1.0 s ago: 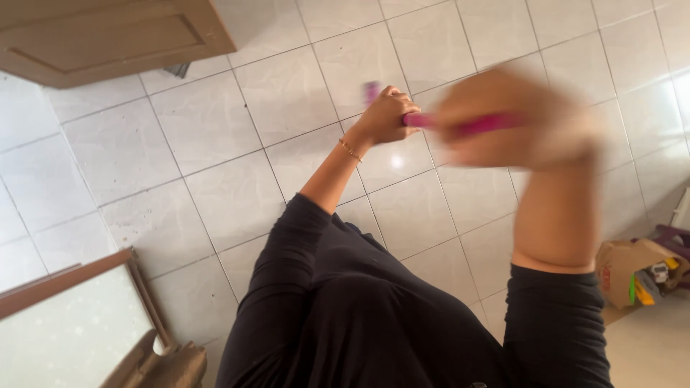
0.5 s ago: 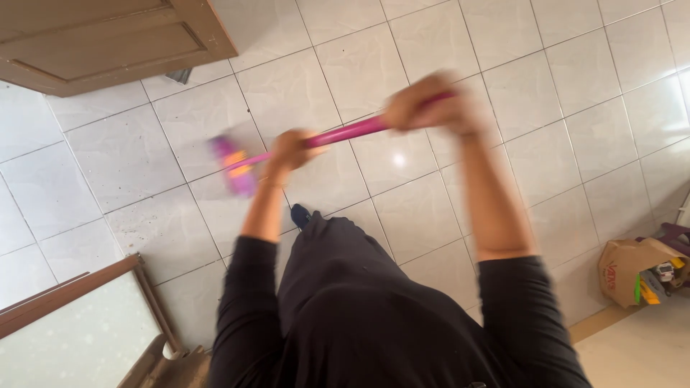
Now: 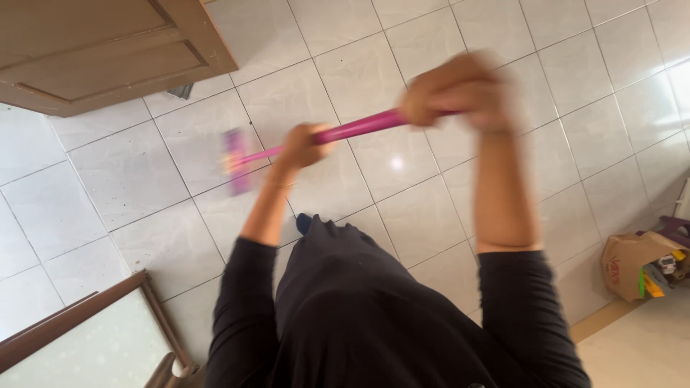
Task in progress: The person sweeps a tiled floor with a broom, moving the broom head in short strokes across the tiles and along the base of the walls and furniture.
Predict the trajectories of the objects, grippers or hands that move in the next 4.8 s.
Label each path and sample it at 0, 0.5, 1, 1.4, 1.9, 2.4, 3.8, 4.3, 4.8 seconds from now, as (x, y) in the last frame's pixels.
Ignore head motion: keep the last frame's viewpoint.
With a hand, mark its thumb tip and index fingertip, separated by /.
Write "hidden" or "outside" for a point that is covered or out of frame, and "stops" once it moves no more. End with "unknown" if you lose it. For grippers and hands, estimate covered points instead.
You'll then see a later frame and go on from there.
pink broom: (307, 141) (344, 130) (270, 140) (486, 14) outside (306, 93) (276, 37) outside (210, 17)
left hand: (328, 142)/(325, 145) (369, 141)/(368, 134) (288, 145)/(286, 151) (496, 49)/(486, 49) (490, 17)/(489, 19) (315, 105)/(307, 111) (298, 55)/(299, 56) outside (247, 45)/(244, 46)
right hand: (472, 100)/(445, 118) (369, 162)/(391, 152) (384, 103)/(382, 116) outside outside (417, 42)/(406, 67) outside outside outside

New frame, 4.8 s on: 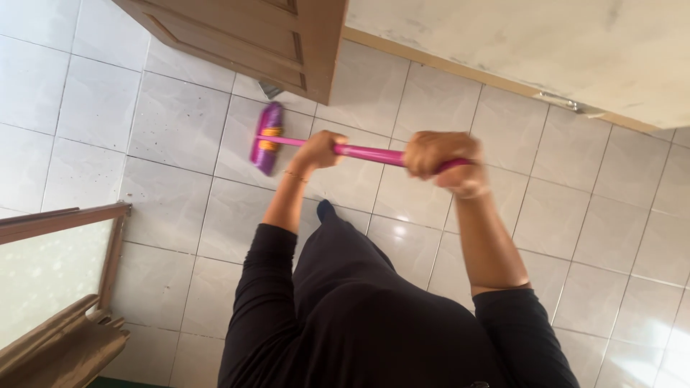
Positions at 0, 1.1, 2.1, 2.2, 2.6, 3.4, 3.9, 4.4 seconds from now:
pink broom: (323, 148) (389, 124) (545, 8) outside outside outside outside outside
left hand: (341, 151)/(337, 151) (405, 138)/(417, 127) (518, 35)/(514, 40) (517, 7)/(510, 14) outside outside outside outside
right hand: (437, 180)/(435, 181) (475, 90)/(471, 115) outside outside outside outside outside outside

